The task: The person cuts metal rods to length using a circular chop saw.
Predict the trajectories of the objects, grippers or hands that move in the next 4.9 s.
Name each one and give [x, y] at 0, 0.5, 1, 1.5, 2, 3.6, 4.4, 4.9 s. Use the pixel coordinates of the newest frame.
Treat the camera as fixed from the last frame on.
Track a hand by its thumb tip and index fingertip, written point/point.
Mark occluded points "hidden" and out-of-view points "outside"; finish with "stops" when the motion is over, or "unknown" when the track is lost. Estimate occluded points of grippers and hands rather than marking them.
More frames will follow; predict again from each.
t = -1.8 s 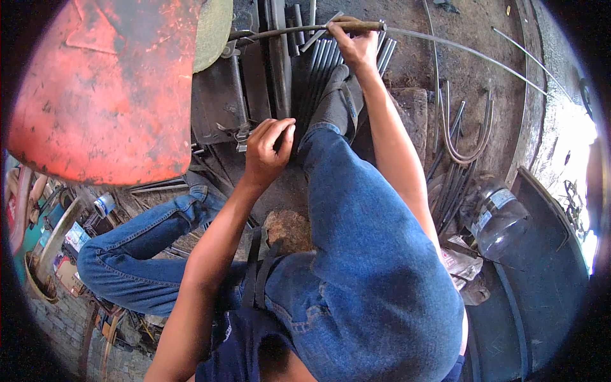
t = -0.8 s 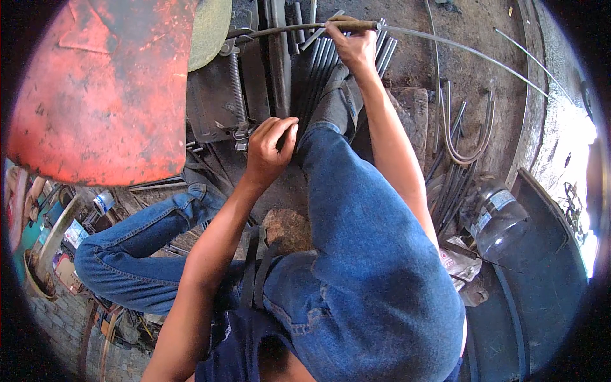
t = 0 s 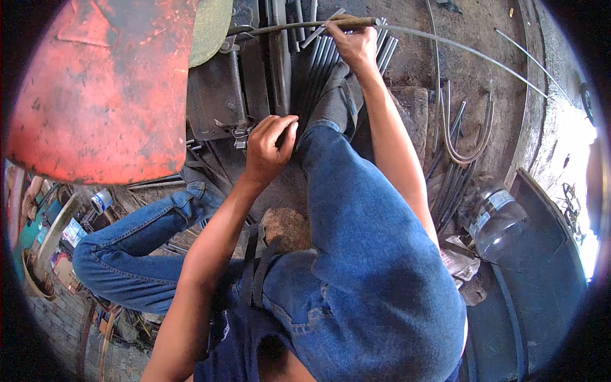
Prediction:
wooden-handled marking tool: [351, 23] [352, 23] [352, 23] [356, 21] [337, 15] [344, 10] [342, 10] [372, 3]
right hand: [328, 24]/[332, 22] [329, 22]/[333, 21] [328, 24]/[334, 23] [330, 23]/[337, 26] [333, 10]/[332, 4] [328, 20]/[331, 20] [328, 19]/[331, 18] [345, 0]/[345, 4]

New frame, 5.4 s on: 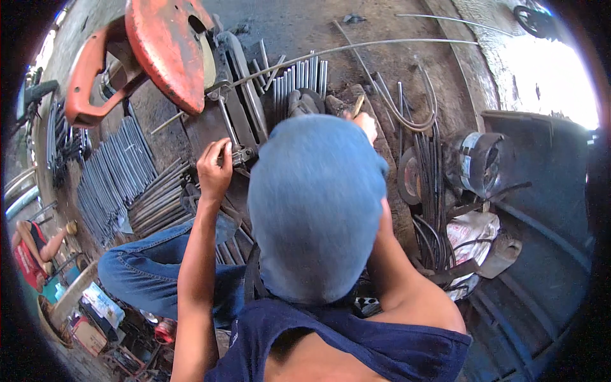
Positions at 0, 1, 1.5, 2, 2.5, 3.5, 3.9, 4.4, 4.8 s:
orange chop saw head: [158, 53] [158, 49] [166, 78] [182, 85] [196, 94] [196, 97] [196, 98] [200, 101] [201, 100]
long thin metal rod: [339, 49] [339, 49] [304, 59] [309, 54] [311, 54] [301, 58] stops
left hand: [231, 144]/[231, 139] [71, 68]/[88, 57] [112, 98]/[118, 97] [148, 137]/[150, 144] [195, 169]/[184, 156] [199, 171]/[194, 167] [201, 173]/[197, 167] [212, 178]/[199, 163] [216, 178]/[202, 162]
right hand: [345, 114]/[358, 124] [313, 25]/[310, 30] [318, 49]/[318, 54] [293, 56]/[293, 60] [286, 58]/[286, 62] [255, 73]/[258, 79] stops

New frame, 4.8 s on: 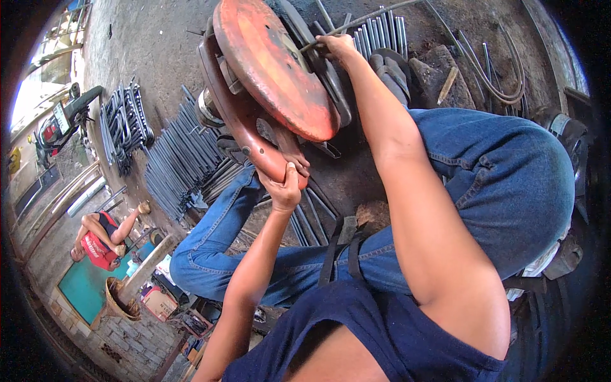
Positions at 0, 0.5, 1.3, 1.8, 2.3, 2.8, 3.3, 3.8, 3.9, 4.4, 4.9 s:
orange chop saw head: [263, 74] [262, 77] [261, 78] [263, 78] [260, 75] [261, 76] [262, 76] [254, 79] [254, 73] [201, 37] [210, 23]
long thin metal rod: [365, 18] [359, 20] [357, 22] [361, 20] [363, 19] [362, 20] [362, 20] [348, 23] stops
left hand: [292, 163]/[274, 147] [292, 165]/[287, 161] [289, 167]/[288, 167] [292, 165]/[293, 164] [283, 164]/[275, 157] [292, 163]/[275, 148] [291, 163]/[280, 153] [274, 158]/[260, 141] [271, 152]/[253, 129] [118, 63]/[133, 66] [86, 50]/[106, 36]
right hand: [316, 39]/[322, 43] [315, 39]/[323, 44] [314, 39]/[320, 44] [315, 40]/[324, 45] [317, 40]/[323, 44] [317, 39]/[322, 44] [316, 40]/[322, 45] [335, 37]/[336, 42] [353, 53]/[348, 55] [334, 137]/[334, 131] [337, 133]/[343, 128]

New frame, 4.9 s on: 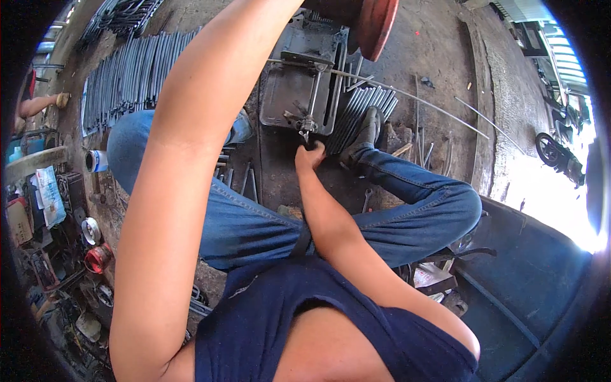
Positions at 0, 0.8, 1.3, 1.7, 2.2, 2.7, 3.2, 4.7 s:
orange chop saw head: [363, 17] [362, 27] [367, 46] stops
left hand: outside outside outside [287, 132]/[279, 134] [294, 129]/[297, 138] [300, 138]/[290, 144] [302, 141]/[285, 142] outside
right hand: [304, 140]/[309, 140] [305, 133]/[306, 136] [313, 135]/[303, 134] [294, 140]/[306, 139] [312, 139]/[308, 139] [325, 133]/[318, 140] [312, 141]/[306, 139] [417, 35]/[416, 36]

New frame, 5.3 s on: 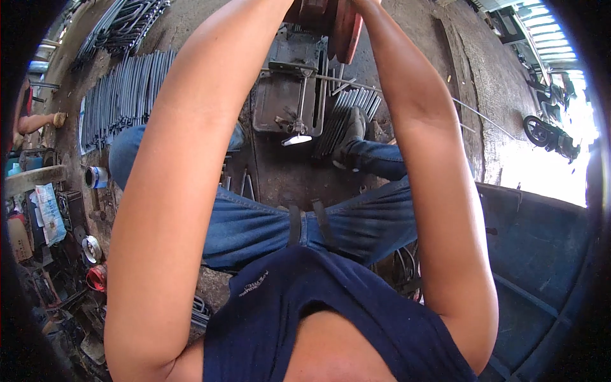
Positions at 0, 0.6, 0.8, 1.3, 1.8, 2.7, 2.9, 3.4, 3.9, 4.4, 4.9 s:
orange chop saw head: [329, 19] [331, 24] [330, 18] [325, 40] [327, 40] [321, 58] [322, 58] [317, 59] [315, 60] stops
left hand: outside outside outside [325, 5]/[310, 21] [322, 42]/[315, 49] [310, 73]/[301, 72] [310, 73]/[299, 69] [307, 83]/[297, 75] [307, 89]/[294, 81] [307, 95]/[292, 84] [306, 98]/[291, 88]
right hand: outside outside outside outside outside [337, 12]/[347, 10] [338, 13]/[346, 12] [325, 25]/[352, 12] [333, 31]/[349, 13] [337, 37]/[348, 16] [335, 41]/[348, 19]

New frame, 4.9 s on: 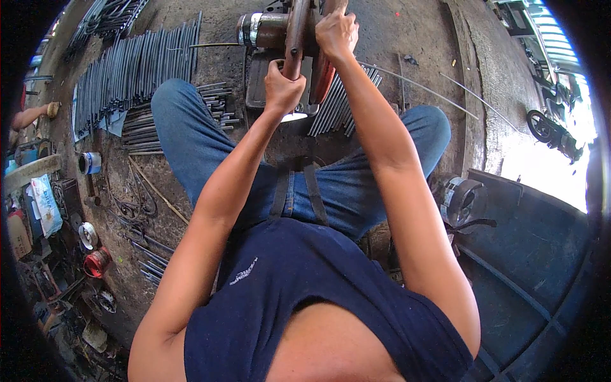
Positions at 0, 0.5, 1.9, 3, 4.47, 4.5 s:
orange chop saw head: [308, 38] [308, 39] [308, 41] [308, 53] [306, 59] [307, 59]
left hand: [300, 74]/[285, 64] [299, 79]/[283, 67] [302, 84]/[288, 74] [302, 88]/[288, 76] stops
right hand: [332, 15]/outside [326, 27]/[349, 7] [323, 50]/[339, 51] [322, 52]/[340, 47] [320, 54]/[339, 52] [321, 53]/[339, 53]

